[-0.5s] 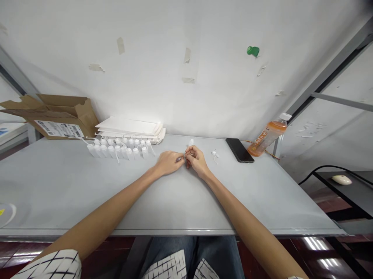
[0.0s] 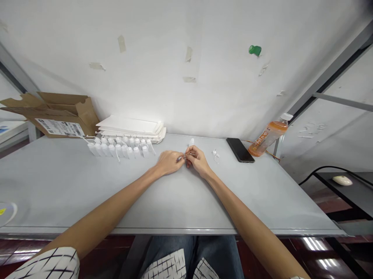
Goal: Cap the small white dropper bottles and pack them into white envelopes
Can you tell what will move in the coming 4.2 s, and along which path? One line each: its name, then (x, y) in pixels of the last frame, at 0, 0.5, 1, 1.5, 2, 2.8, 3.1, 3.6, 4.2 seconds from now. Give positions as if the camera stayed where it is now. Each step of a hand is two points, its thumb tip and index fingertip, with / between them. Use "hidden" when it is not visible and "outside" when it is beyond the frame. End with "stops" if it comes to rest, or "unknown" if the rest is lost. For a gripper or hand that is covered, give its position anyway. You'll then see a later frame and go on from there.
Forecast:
small white dropper bottle with tethered cap: (180, 158) (180, 158) (177, 153) (178, 154) (178, 154) (176, 152) (177, 152) (180, 152) (180, 155)
left hand: (181, 158)/(181, 163) (181, 157)/(181, 162) (181, 154)/(182, 155) (182, 154)/(184, 156) (182, 154)/(184, 155) (183, 152)/(183, 155) (184, 151)/(184, 153) (184, 150)/(184, 153) (184, 154)/(184, 157)
right hand: (185, 156)/(187, 153) (184, 155)/(187, 152) (184, 156)/(185, 153) (183, 155)/(185, 153) (183, 156)/(184, 154) (183, 154)/(184, 155) (184, 151)/(185, 153) (188, 148)/(190, 150) (186, 152)/(187, 153)

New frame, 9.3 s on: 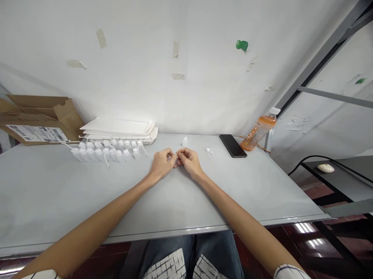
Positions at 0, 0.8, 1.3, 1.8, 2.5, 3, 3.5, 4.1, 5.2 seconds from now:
right hand: (176, 153)/(177, 155) (177, 153)/(178, 155) (176, 153)/(177, 156) (175, 153)/(177, 156) (173, 153)/(177, 157) (173, 154)/(176, 159) (172, 155)/(176, 159) (173, 158)/(175, 163) (172, 158)/(174, 154)

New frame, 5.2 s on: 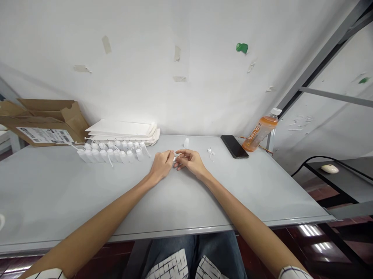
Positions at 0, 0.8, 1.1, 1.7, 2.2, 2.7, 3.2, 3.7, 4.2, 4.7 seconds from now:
small white dropper bottle with tethered cap: (174, 160) (174, 160) (174, 161) (173, 158) (174, 159) (174, 159) (167, 157) (146, 150) stops
left hand: (173, 151)/(171, 163) (173, 151)/(172, 164) (173, 150)/(173, 163) (172, 149)/(172, 162) (173, 150)/(172, 163) (174, 151)/(173, 164) (160, 138)/(162, 148) (116, 121)/(127, 130) (119, 122)/(129, 131) (169, 151)/(169, 158)
right hand: (174, 159)/(176, 155) (175, 156)/(178, 160) (174, 157)/(177, 161) (174, 157)/(175, 158) (173, 157)/(175, 158) (174, 155)/(176, 157) (176, 150)/(175, 151) (156, 143)/(153, 145) (149, 143)/(151, 141) (210, 137)/(209, 142)

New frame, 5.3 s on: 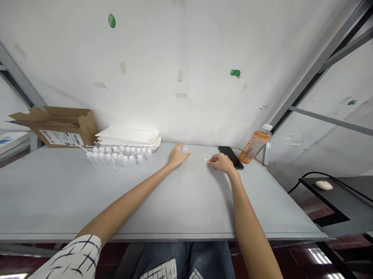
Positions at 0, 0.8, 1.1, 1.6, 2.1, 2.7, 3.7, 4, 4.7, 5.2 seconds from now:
small white dropper bottle: (185, 150) (177, 165) (177, 166) (177, 165) (177, 165) (176, 160) stops
small white nozzle cap with strap: (209, 164) (184, 161) (182, 163) (179, 162) (179, 164) (179, 161) stops
left hand: (189, 153)/(185, 145) (181, 163)/(183, 165) (180, 166)/(183, 168) (178, 167)/(180, 165) (176, 168)/(180, 159) (174, 158)/(178, 152) (180, 160)/(181, 163) (180, 160)/(182, 162) (182, 163)/(183, 160) (180, 160)/(181, 161)
right hand: (209, 163)/(210, 164) (184, 159)/(184, 162) (180, 161)/(181, 165) (180, 161)/(177, 165) (177, 166)/(174, 163) (178, 162)/(178, 160) (179, 163)/(180, 162) stops

